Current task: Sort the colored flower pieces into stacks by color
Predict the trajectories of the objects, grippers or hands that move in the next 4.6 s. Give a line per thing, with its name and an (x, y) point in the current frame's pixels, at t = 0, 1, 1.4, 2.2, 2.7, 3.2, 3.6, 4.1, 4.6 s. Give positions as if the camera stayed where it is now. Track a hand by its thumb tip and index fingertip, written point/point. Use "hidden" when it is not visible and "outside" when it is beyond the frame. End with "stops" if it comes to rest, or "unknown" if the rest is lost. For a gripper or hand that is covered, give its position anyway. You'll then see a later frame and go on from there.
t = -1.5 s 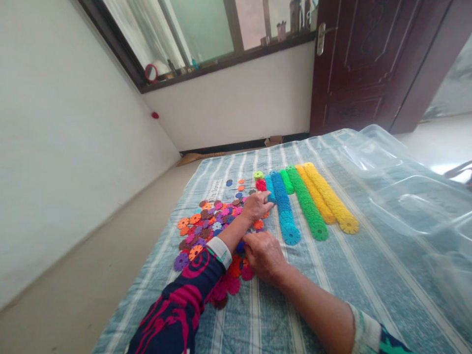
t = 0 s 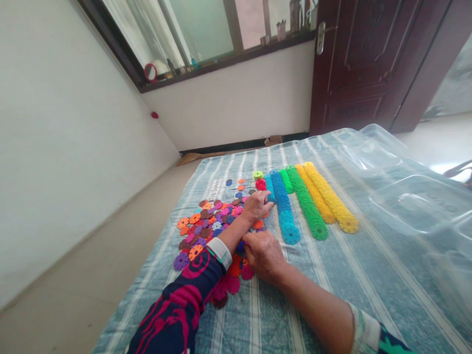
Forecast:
pile of mixed-color flower pieces: (218, 238) (218, 238) (218, 238) (218, 238) (218, 238) (218, 256) (217, 259) (214, 260) (218, 256)
left hand: (272, 204)/(272, 196) (271, 204)/(271, 191) (272, 204)/(271, 192) (220, 211)/(221, 207) (188, 228)/(190, 224) (209, 231)/(205, 226) (235, 240)/(231, 225) (240, 243)/(247, 234) (219, 229)/(220, 231)

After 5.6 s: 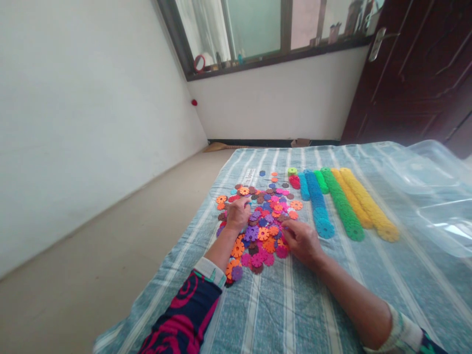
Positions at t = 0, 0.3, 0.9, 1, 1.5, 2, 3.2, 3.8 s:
red flower piece: (247, 203) (244, 197) (297, 189) (299, 187) (301, 185) (298, 180) stops
left hand: (246, 205)/(252, 202) (246, 198)/(250, 198) (296, 195)/(300, 195) (298, 194)/(303, 193) (302, 193)/(305, 192) (296, 188)/(299, 190) (248, 215)/(251, 215) (252, 217)/(256, 216)
right hand: (284, 231)/(280, 230) (285, 229)/(282, 234) (299, 244)/(295, 248) (300, 244)/(296, 248) (297, 243)/(293, 247) (298, 244)/(293, 248) (300, 249)/(296, 252) (300, 249)/(296, 252)

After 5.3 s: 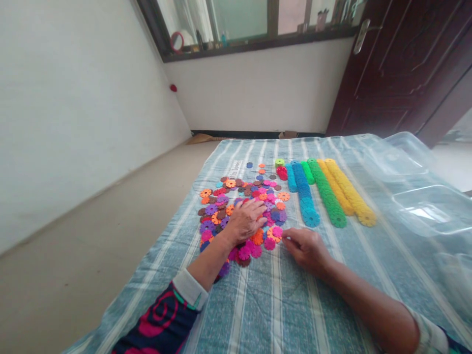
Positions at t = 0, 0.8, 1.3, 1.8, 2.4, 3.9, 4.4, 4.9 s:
left hand: (266, 221)/(268, 211) (255, 215)/(256, 212) (259, 220)/(261, 216) (266, 223)/(268, 215) (261, 215)/(259, 210) (256, 222)/(257, 221) (234, 215)/(233, 216) (237, 226)/(240, 216)

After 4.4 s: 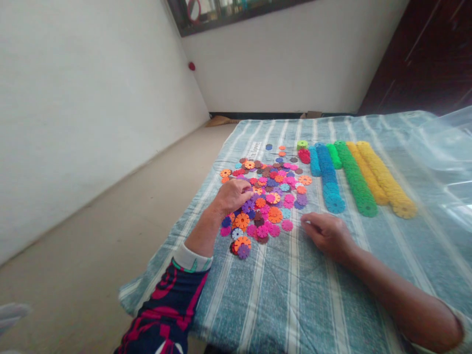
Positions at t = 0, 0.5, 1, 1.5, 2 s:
left hand: (252, 193)/(250, 195) (254, 204)/(257, 194) (253, 205)/(254, 198) (253, 200)/(257, 195) (247, 201)/(252, 198)

